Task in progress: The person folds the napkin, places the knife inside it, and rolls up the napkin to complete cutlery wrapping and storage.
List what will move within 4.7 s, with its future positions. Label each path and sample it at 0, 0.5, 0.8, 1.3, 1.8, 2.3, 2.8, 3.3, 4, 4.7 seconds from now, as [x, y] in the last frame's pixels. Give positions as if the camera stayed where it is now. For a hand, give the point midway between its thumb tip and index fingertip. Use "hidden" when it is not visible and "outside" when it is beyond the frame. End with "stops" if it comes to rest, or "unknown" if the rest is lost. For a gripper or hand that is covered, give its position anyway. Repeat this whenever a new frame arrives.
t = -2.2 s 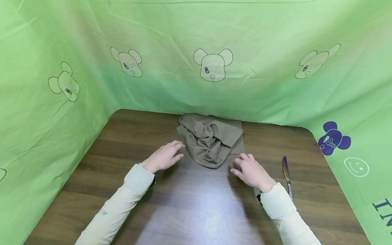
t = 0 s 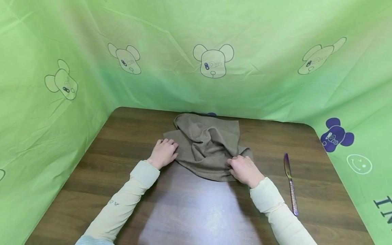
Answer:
brown cloth napkin: [208, 146] [211, 151] [209, 152] [210, 157] [204, 173] [204, 173] [204, 173] [204, 173] [208, 169] [209, 169]
left hand: [180, 151] [176, 159] [176, 153] [165, 154] [162, 159] [175, 148] [169, 137] [163, 136] [173, 139] [174, 136]
right hand: [236, 171] [238, 169] [241, 153] [251, 154] [248, 165] [234, 159] [235, 158] [234, 158] [251, 153] [242, 161]

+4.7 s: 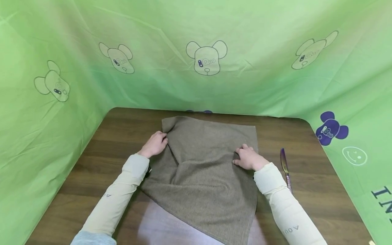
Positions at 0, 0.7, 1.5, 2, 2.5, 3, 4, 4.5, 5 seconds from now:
left hand: [170, 136] [162, 145] [153, 156] [163, 138] [160, 125] [168, 148] [171, 165] stops
right hand: [239, 158] [244, 158] [244, 165] stops

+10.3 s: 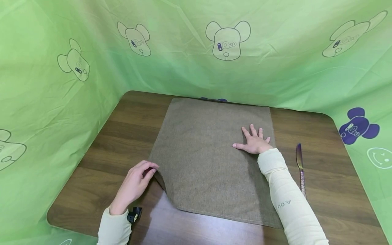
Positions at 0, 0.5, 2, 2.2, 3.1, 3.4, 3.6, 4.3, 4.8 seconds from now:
left hand: [159, 171] [167, 166] [184, 153] [187, 153] [198, 145] [201, 143] [203, 142] [212, 137] [217, 134]

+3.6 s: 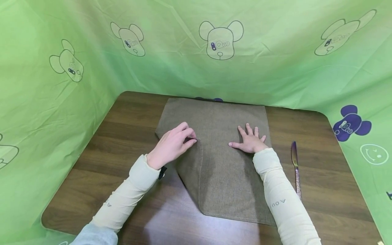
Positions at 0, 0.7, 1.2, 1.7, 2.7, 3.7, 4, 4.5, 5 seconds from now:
left hand: [198, 141] [206, 136] [211, 134] [216, 131] [223, 126] [224, 121] [225, 120] [217, 126] [205, 155]

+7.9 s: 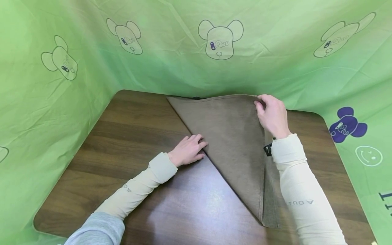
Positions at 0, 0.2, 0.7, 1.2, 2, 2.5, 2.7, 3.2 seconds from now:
right hand: [261, 99] [264, 98] [268, 93] [272, 91] [264, 106] [262, 116] [260, 119] [260, 119]

